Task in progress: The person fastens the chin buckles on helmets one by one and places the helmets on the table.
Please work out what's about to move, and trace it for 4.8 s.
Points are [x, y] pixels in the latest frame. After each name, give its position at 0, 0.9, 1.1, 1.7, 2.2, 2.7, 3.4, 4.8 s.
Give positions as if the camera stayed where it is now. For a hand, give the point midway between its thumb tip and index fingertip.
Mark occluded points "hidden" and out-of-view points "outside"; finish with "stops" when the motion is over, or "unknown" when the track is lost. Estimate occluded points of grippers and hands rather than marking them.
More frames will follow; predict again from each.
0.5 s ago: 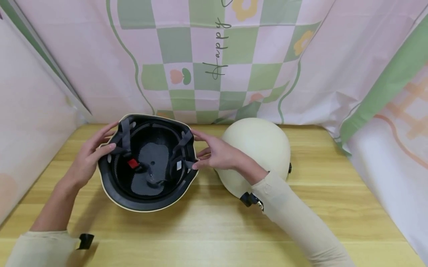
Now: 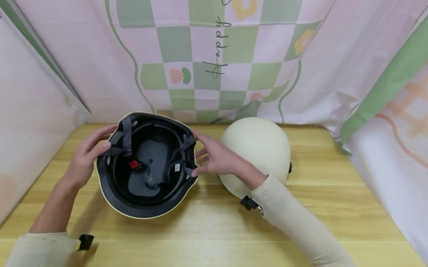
left hand: [123, 133] [114, 142] [112, 144] [119, 148] [119, 145] [116, 145] [118, 144] [121, 144]
right hand: [199, 150] [198, 155] [197, 156] [196, 158] [194, 161] [188, 148] [144, 125] [161, 119]

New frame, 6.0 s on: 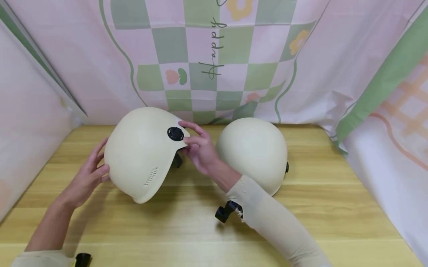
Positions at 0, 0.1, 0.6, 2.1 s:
right hand: [189, 132] [191, 133] [192, 140] unknown

